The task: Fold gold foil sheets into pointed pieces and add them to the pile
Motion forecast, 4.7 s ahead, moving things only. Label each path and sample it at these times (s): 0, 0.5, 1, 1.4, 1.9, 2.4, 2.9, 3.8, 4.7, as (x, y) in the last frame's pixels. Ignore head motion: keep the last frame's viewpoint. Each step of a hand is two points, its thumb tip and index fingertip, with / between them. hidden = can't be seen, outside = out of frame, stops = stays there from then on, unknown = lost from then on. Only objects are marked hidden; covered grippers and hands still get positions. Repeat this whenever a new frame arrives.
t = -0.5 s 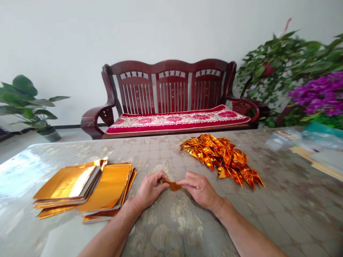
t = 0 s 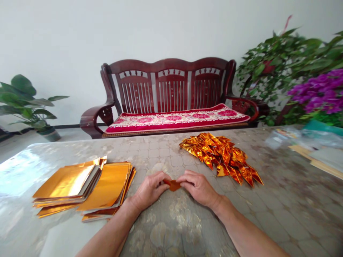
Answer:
left hand: (169, 185)/(171, 185) (169, 185)/(169, 185) (171, 188)/(171, 185) (170, 186)/(168, 187) (167, 182)/(166, 185) (164, 179)/(171, 183) (166, 185)/(170, 187) (170, 184)/(174, 185) (172, 185)/(175, 185)

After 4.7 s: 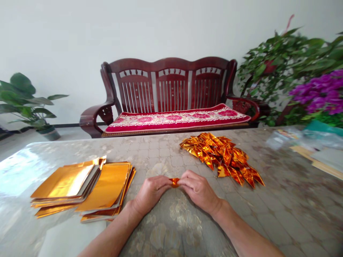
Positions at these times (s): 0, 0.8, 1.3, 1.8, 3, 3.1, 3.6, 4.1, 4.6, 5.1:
left hand: (172, 186)/(176, 186) (170, 184)/(176, 186) (172, 185)/(176, 187) (170, 183)/(175, 186) (169, 182)/(174, 183) (169, 181)/(173, 183) (167, 181)/(171, 184) (166, 179)/(171, 181) (165, 177)/(168, 177) (166, 177)/(165, 171)

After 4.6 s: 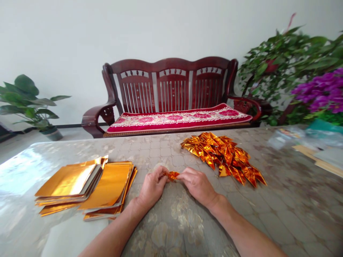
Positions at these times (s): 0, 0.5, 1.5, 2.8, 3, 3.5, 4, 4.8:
folded gold foil piece: (173, 176) (172, 176) (171, 174) (174, 177) (173, 178) (174, 180) (175, 181) (176, 184)
left hand: (166, 177)/(169, 177) (167, 176)/(166, 171) (169, 177)/(171, 165) (166, 176)/(171, 177) (167, 177)/(173, 176) (171, 174)/(175, 177) (172, 175)/(174, 180) (172, 179)/(173, 186)

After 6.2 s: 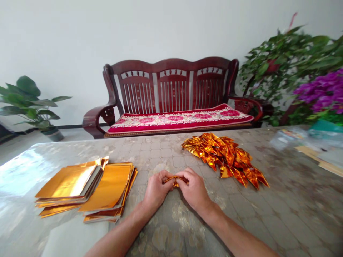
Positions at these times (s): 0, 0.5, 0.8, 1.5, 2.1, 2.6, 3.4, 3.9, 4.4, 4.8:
folded gold foil piece: (175, 181) (174, 177) (174, 177) (173, 176) (174, 174) (176, 174) (173, 181) (179, 186) (183, 175) (178, 176)
left hand: (174, 180)/(175, 181) (169, 174)/(174, 172) (169, 173)/(173, 169) (169, 173)/(172, 165) (167, 172)/(166, 163) (169, 169)/(171, 166) (168, 177)/(171, 167) (173, 180)/(177, 166) (180, 193)/(178, 171) (170, 178)/(174, 173)
right hand: (178, 179)/(174, 179) (183, 176)/(175, 171) (183, 174)/(173, 170) (182, 174)/(174, 169) (188, 176)/(178, 167) (187, 178)/(175, 171) (186, 175)/(177, 171) (182, 177)/(176, 169) (188, 171)/(184, 162) (186, 172)/(180, 168)

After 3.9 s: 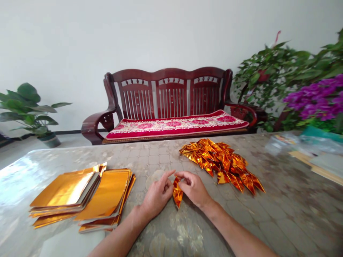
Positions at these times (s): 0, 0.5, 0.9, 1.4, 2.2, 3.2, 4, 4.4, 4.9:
folded gold foil piece: (177, 192) (181, 181) (176, 182) (173, 186) (173, 188) (173, 192) (172, 182) stops
left hand: (171, 187)/(175, 172) (178, 199)/(176, 177) (169, 184)/(172, 179) (168, 181)/(172, 181) (170, 181)/(172, 185) (170, 185)/(173, 191) (165, 179)/(165, 181) (166, 181)/(169, 185) (166, 180)/(169, 184)
right hand: (180, 184)/(174, 176) (186, 177)/(182, 168) (184, 178)/(179, 174) (178, 181)/(172, 180) (177, 181)/(174, 186) (178, 183)/(177, 190) (180, 181)/(175, 175) (183, 181)/(175, 172) (182, 180)/(172, 174)

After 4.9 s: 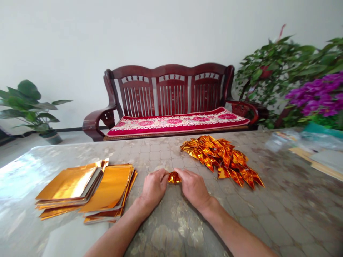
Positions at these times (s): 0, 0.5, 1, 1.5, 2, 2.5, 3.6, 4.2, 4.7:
folded gold foil piece: (174, 178) (175, 177) (171, 175) (171, 171) (173, 172) (174, 170) (218, 155) (217, 155) (215, 154)
left hand: (167, 175)/(170, 179) (166, 174)/(171, 171) (160, 174)/(164, 169) (162, 172)/(165, 164) (165, 174)/(169, 174) (165, 173)/(170, 172) (162, 173)/(167, 170) (163, 173)/(169, 174) (163, 174)/(169, 175)
right hand: (183, 175)/(174, 169) (184, 174)/(176, 165) (186, 177)/(178, 165) (182, 176)/(176, 175) (183, 176)/(176, 173) (185, 172)/(180, 173) (215, 155)/(212, 155) (213, 155)/(210, 154) (213, 156)/(209, 154)

